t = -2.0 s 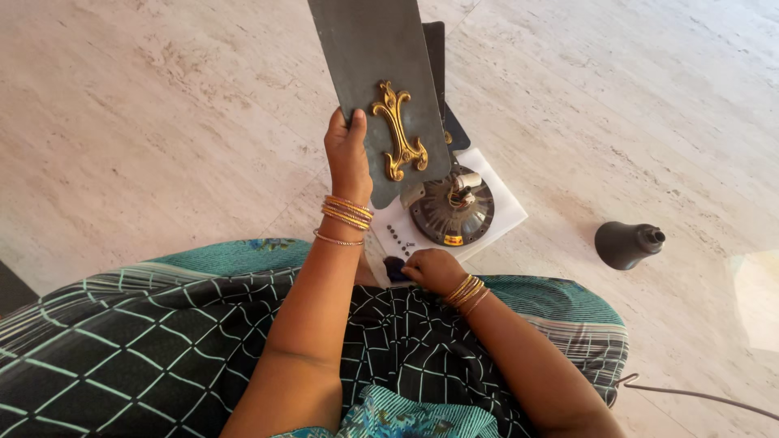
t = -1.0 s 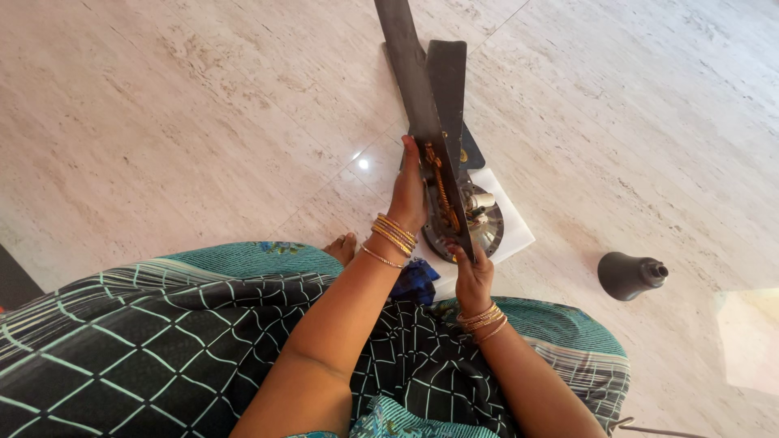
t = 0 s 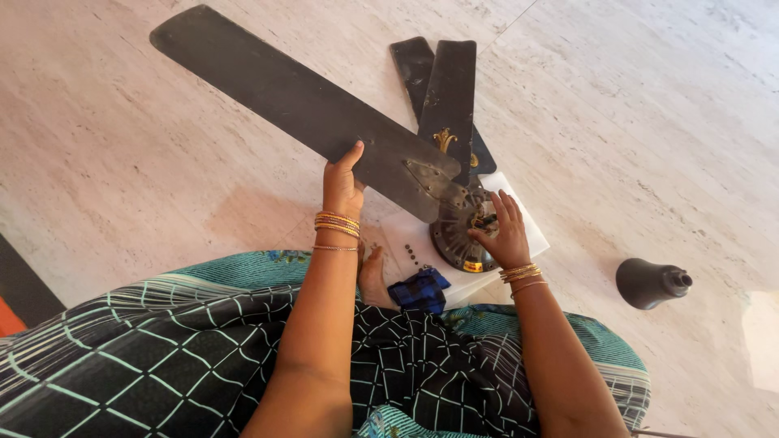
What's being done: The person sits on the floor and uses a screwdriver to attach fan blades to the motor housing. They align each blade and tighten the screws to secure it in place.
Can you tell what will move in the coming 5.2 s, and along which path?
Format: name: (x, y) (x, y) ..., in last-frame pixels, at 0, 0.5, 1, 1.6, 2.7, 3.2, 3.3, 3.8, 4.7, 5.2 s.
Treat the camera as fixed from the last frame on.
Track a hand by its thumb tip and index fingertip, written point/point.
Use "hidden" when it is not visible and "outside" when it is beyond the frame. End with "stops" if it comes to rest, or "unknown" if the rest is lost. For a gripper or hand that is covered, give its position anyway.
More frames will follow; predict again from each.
dark brown fan blade: (307, 112) (305, 142) (308, 168) (318, 192) (322, 186) (315, 182) stops
round fan motor housing: (470, 232) (461, 219) stops
left hand: (360, 145)/(353, 135) (346, 177)/(337, 169) (345, 191)/(340, 188) (351, 211)/(345, 215) (410, 219)/(402, 189) (428, 236)/(432, 201) (425, 231)/(430, 197) (417, 217)/(423, 196) (424, 219)/(422, 197) (423, 218)/(419, 194)
right hand: (469, 232)/(492, 193) (470, 217)/(480, 195) (470, 231)/(513, 194) (471, 239)/(494, 209) (468, 237)/(502, 220) (466, 236)/(499, 221) (466, 237)/(499, 218) (466, 238)/(499, 218) (486, 239)/(503, 226) (409, 310)/(398, 298)

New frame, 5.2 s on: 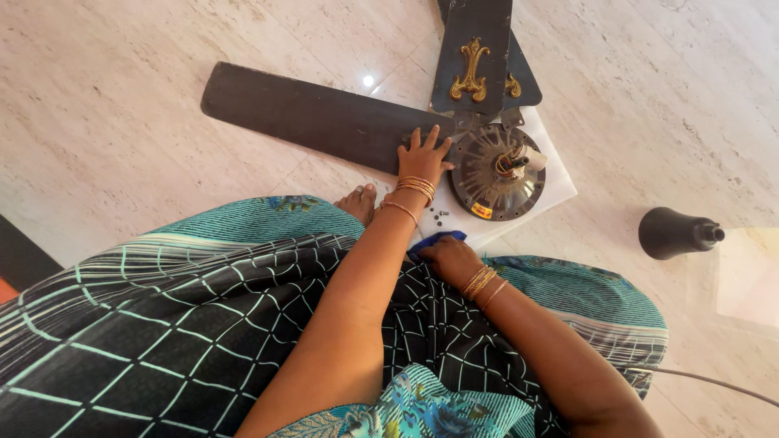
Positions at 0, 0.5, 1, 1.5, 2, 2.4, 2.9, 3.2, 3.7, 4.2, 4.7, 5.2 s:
dark brown fan blade: (326, 119) (328, 119) (328, 121) (328, 124) (331, 122) (330, 122) (328, 124) (332, 126) (333, 128) (331, 129) (330, 132) (330, 138)
blue checked cloth: (435, 243) (423, 257) (443, 234) (420, 236) (420, 236) (420, 236) (420, 236) (427, 218) (426, 219) (417, 232) (381, 284) (388, 292)
green-handled screwdriver: hidden hidden hidden hidden hidden (425, 257) (426, 253) (453, 219) (437, 227) (425, 230) (375, 301) (450, 223)
right hand: (429, 266)/(418, 253) (436, 266)/(435, 262) (445, 236)/(449, 229) (458, 264)/(465, 260) (448, 257)/(448, 257) (440, 253)/(442, 251) (433, 252)/(435, 246) (454, 231)/(455, 227) (436, 237)/(443, 203) (435, 236)/(431, 223) (379, 310)/(368, 297) (455, 229)/(450, 219)

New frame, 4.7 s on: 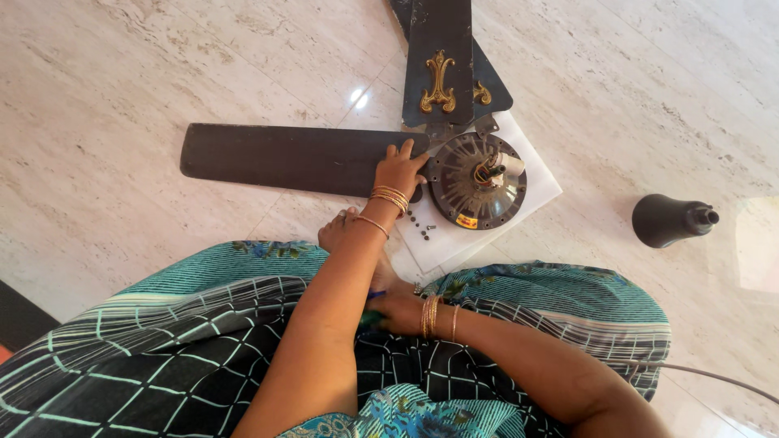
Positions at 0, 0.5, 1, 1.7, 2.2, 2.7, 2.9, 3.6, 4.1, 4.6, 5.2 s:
green-handled screwdriver: (370, 319) (435, 232) (441, 217) (416, 238) (421, 236) (435, 215) (453, 177) (434, 170) stops
right hand: (374, 328)/(362, 316) (440, 238)/(434, 228) (437, 225)/(441, 219) (428, 243)/(427, 234) (432, 243)/(429, 235) (433, 220)/(435, 213) (444, 187)/(446, 179) (438, 176)/(438, 167) (439, 179)/(438, 169) stops

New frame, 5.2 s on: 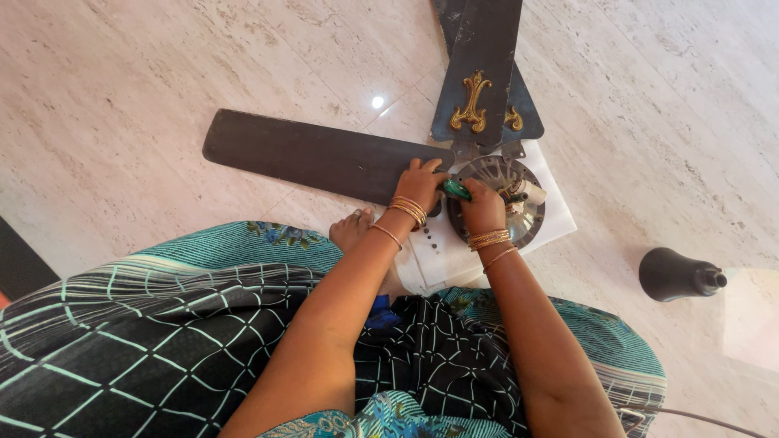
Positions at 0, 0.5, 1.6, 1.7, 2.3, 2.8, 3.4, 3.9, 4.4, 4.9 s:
green-handled screwdriver: (456, 189) (464, 188) (491, 184) stops
left hand: (439, 194)/(448, 176) (451, 196)/(454, 189) stops
right hand: (462, 194)/(463, 189) (463, 197)/(465, 186) (471, 190)/(480, 184) stops

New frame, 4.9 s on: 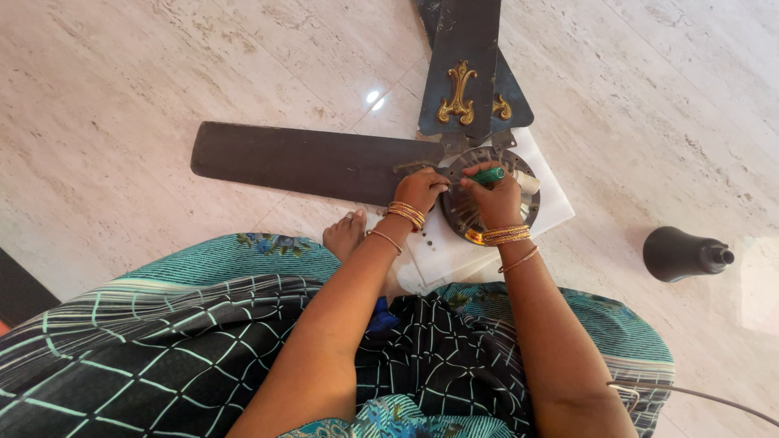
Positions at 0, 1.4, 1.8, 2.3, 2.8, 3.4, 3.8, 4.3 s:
green-handled screwdriver: (487, 176) (483, 171) (481, 173) (472, 172) (470, 168) (464, 175) stops
right hand: (463, 181)/(469, 174) (465, 180)/(472, 166) (464, 182)/(470, 168) (457, 180)/(466, 172) (460, 175)/(470, 154) (461, 178)/(462, 153) stops

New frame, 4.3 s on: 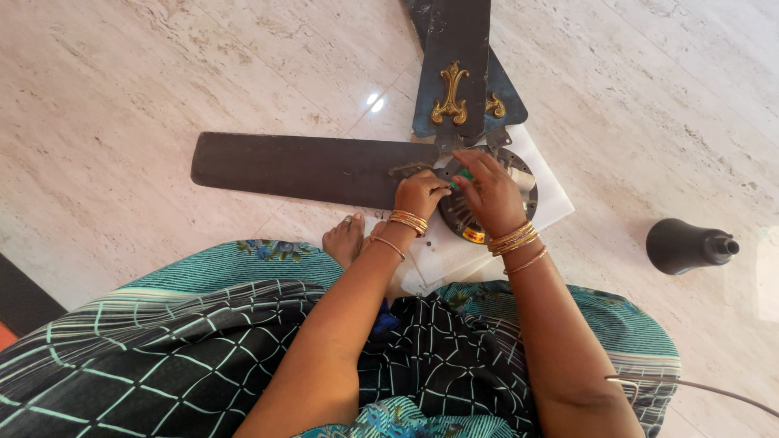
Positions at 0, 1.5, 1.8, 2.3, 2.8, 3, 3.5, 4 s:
left hand: (450, 191)/(446, 187) (461, 189)/(458, 171) stops
right hand: (456, 177)/(458, 155) (450, 179)/(467, 167) (458, 178)/(459, 163) (465, 178)/(468, 165) (457, 181)/(472, 164) (455, 180)/(460, 162) (453, 179)/(466, 168) (459, 185)/(468, 162)

